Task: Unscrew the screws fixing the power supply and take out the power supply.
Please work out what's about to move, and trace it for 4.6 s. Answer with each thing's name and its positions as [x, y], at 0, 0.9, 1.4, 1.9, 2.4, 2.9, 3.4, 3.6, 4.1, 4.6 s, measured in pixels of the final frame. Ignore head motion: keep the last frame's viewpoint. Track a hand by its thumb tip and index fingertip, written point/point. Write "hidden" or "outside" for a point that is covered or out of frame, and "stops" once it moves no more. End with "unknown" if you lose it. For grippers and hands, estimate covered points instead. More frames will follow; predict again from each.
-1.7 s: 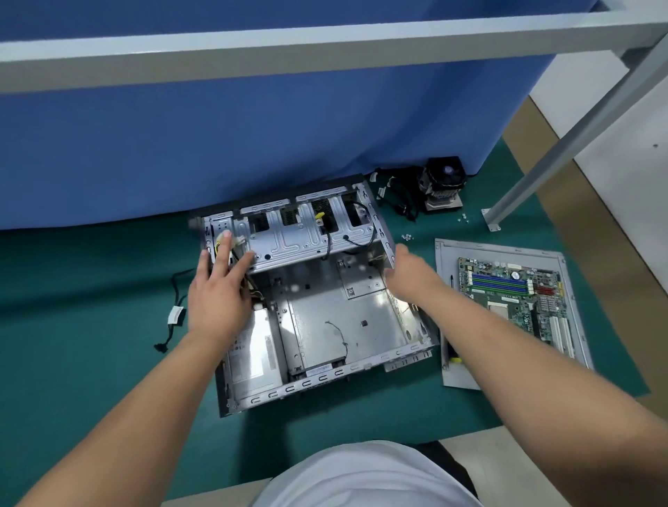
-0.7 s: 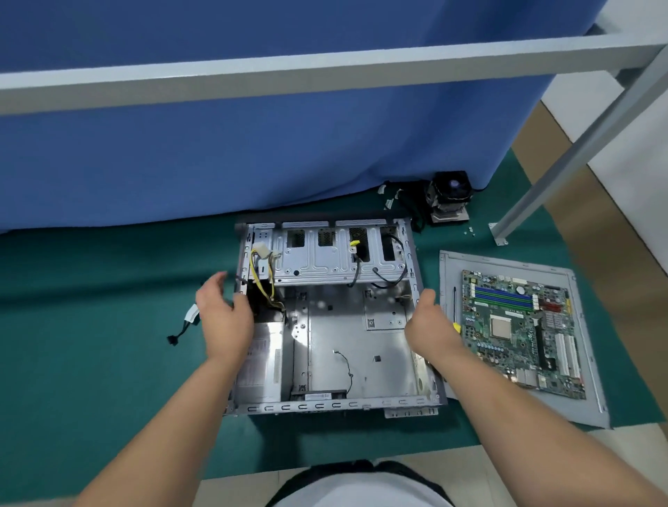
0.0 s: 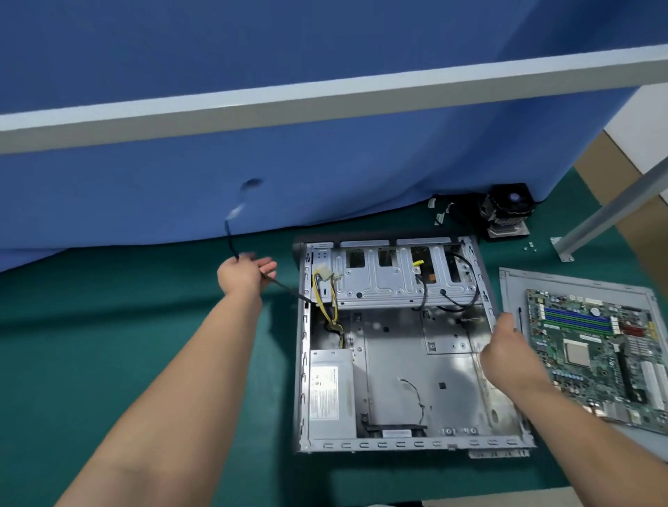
green and yellow screwdriver: [520, 319] [520, 319] [520, 319] [520, 319] [520, 319] [523, 353] [522, 354] [544, 344] [415, 460] outside
black power cable with white tag: [231, 222] [286, 258] [275, 271] stops
yellow and black wire bundle with white connectors: [325, 293] [325, 293] [337, 289] [348, 273] [345, 277] [338, 282] stops
left hand: [246, 262]/[253, 257] [306, 270]/[297, 264] [339, 272]/[332, 274] [346, 277]/[345, 267] [349, 288]/[345, 264] [356, 337]/[348, 312] [353, 340]/[349, 314] [356, 340]/[351, 317] [348, 400]/[359, 387] [343, 477]/[343, 472]
right hand: [506, 356]/[497, 336] [477, 343]/[491, 330] [480, 346]/[493, 332] [480, 347]/[493, 332] [470, 324]/[494, 304] [523, 375]/[529, 360] [523, 373]/[533, 357] [552, 368]/[538, 354] [408, 478]/[391, 486] outside

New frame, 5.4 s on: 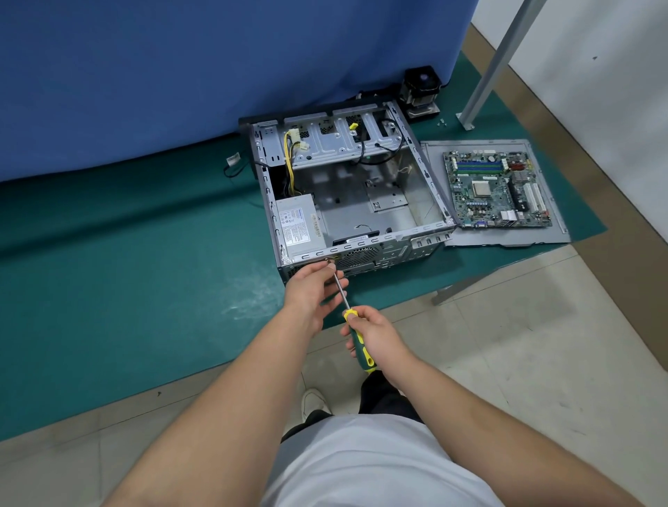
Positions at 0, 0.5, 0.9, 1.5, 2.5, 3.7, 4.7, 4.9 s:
left hand: [333, 269]/[331, 266] [331, 268]/[330, 266] [331, 268]/[331, 268] [337, 286]/[339, 284] [329, 265]/[332, 266] [332, 262]/[332, 266] [329, 268]/[339, 265] [329, 268]/[340, 264]
right hand: [348, 316]/[343, 319] [346, 316]/[342, 318] [341, 316]/[342, 318] [339, 314]/[333, 329] [336, 324]/[341, 330] [343, 322]/[337, 328] [347, 323]/[354, 323] [347, 323]/[355, 323]

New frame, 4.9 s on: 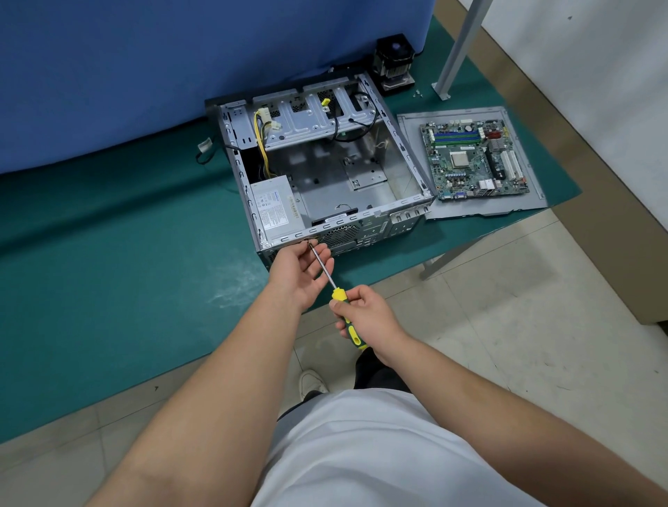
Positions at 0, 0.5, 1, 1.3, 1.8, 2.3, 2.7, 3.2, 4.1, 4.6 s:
green and yellow screwdriver: [340, 297] [344, 293] [337, 298] [333, 298] [336, 298] [334, 298] [331, 299] [327, 300] [352, 276] [391, 185]
small silver screw: hidden hidden hidden [311, 245] [311, 244] [311, 244] [308, 244] [311, 247] [312, 226] [362, 191]
left hand: [309, 249]/[320, 244] [309, 249]/[319, 246] [308, 249]/[319, 247] [311, 250]/[317, 246] [314, 253]/[315, 247] [312, 253]/[316, 247] [323, 255]/[315, 257] [312, 251]/[315, 252] [305, 224]/[307, 227] [365, 196]/[357, 196]
right hand: [331, 302]/[339, 301] [335, 301]/[345, 299] [327, 304]/[335, 302] [325, 304]/[332, 303] [326, 305]/[336, 303] [334, 301]/[336, 302] [326, 305]/[335, 301] [322, 299]/[318, 308] [335, 280]/[344, 280] [364, 189]/[368, 193]

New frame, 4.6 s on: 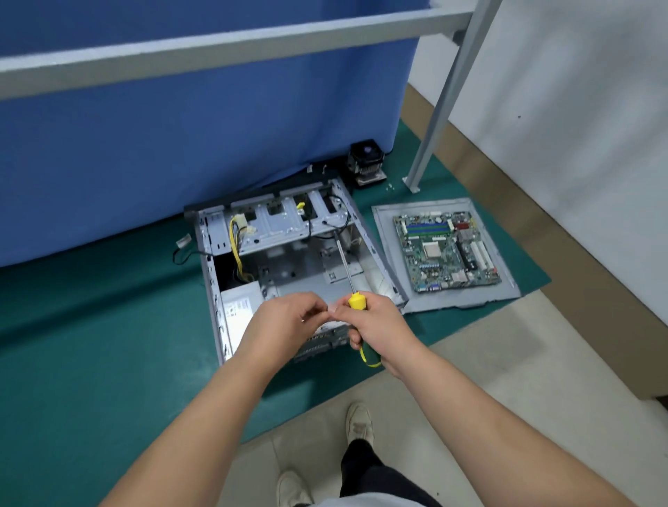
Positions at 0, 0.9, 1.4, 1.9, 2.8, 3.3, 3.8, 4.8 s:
green and yellow screwdriver: [358, 302] [403, 193] [397, 183] [415, 184] [281, 406] [275, 436] [266, 433] [255, 436]
small silver screw: [329, 310] hidden hidden [393, 179] hidden hidden hidden hidden
left hand: [332, 313]/[325, 312] [323, 212]/[318, 197] [320, 215]/[318, 199] [323, 213]/[320, 199] [239, 356]/[243, 351] [247, 382]/[249, 376] [244, 376]/[246, 371] [259, 391]/[244, 391]
right hand: [331, 306]/[335, 310] [397, 204]/[396, 207] [396, 187]/[396, 188] [409, 193]/[407, 191] [280, 417]/[271, 414] [274, 443]/[264, 444] [265, 438]/[255, 442] [242, 444]/[261, 440]

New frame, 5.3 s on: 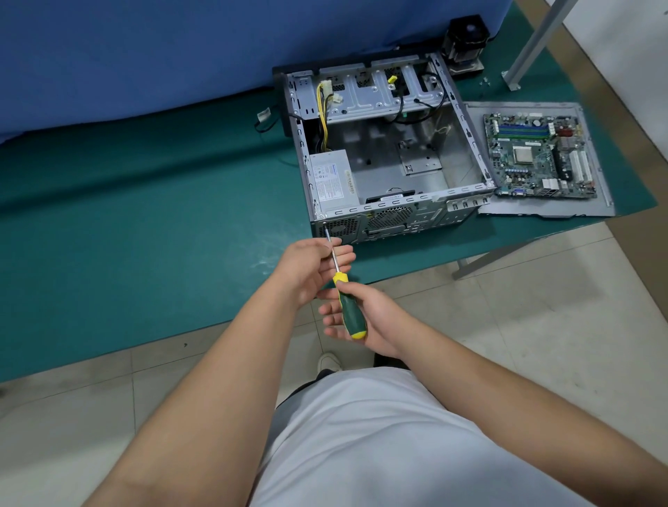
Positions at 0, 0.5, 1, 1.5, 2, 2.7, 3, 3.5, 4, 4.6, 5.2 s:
green and yellow screwdriver: [341, 280] [334, 281] [335, 283] [340, 282] [350, 284] [451, 168] [487, 134] [542, 71] [497, 78] [497, 85] [500, 74]
small silver screw: [326, 226] [326, 226] [326, 225] [325, 222] [328, 226] [410, 193] [443, 166] hidden hidden [484, 90] hidden
left hand: [325, 251]/[338, 248] [333, 251]/[331, 253] [340, 253]/[330, 254] [330, 225]/[331, 230] [328, 225]/[329, 224] [421, 182]/[415, 183] [460, 147]/[449, 150] [456, 75]/[452, 62] [449, 80]/[447, 67] stops
right hand: [331, 285]/[320, 299] [324, 290]/[319, 297] [323, 293]/[318, 300] [326, 291]/[327, 294] [337, 294]/[341, 296] [424, 177]/[428, 177] [461, 146]/[467, 144] [524, 82]/[524, 85] [489, 82]/[491, 84] [483, 99]/[487, 99] [492, 83]/[491, 86]

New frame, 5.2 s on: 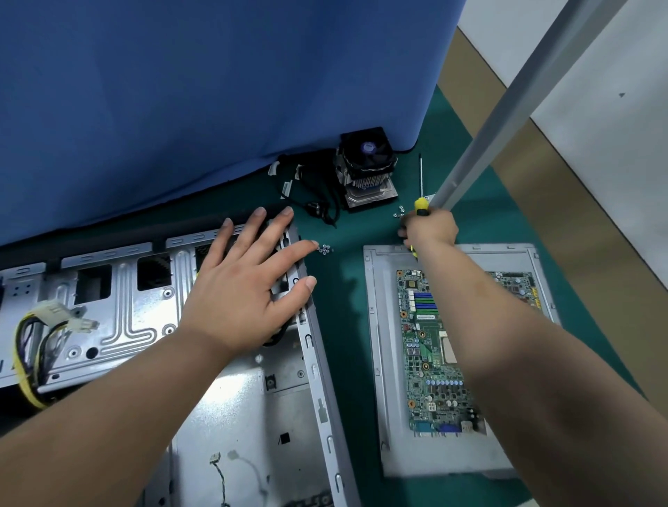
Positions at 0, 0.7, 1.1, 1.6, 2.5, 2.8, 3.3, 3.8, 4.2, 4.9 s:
silver power supply: outside outside outside outside [49, 499] outside outside outside outside outside
green and yellow screwdriver: [422, 205] [358, 315] [354, 331] hidden hidden hidden hidden hidden hidden hidden
yellow and black wire bundle with white connectors: [31, 347] [31, 347] [31, 347] [31, 347] [31, 347] [31, 347] [34, 348] [62, 362] [102, 427] [43, 439]
left hand: [304, 276]/[310, 243] [297, 298]/[303, 256] outside/[136, 424] outside outside outside outside outside outside/[30, 459] outside
right hand: [411, 217]/[411, 218] [360, 328]/[369, 322] [359, 330]/[376, 319] outside outside outside outside/[47, 381] [22, 413]/[32, 429] [59, 493]/[46, 497] outside/[30, 466]

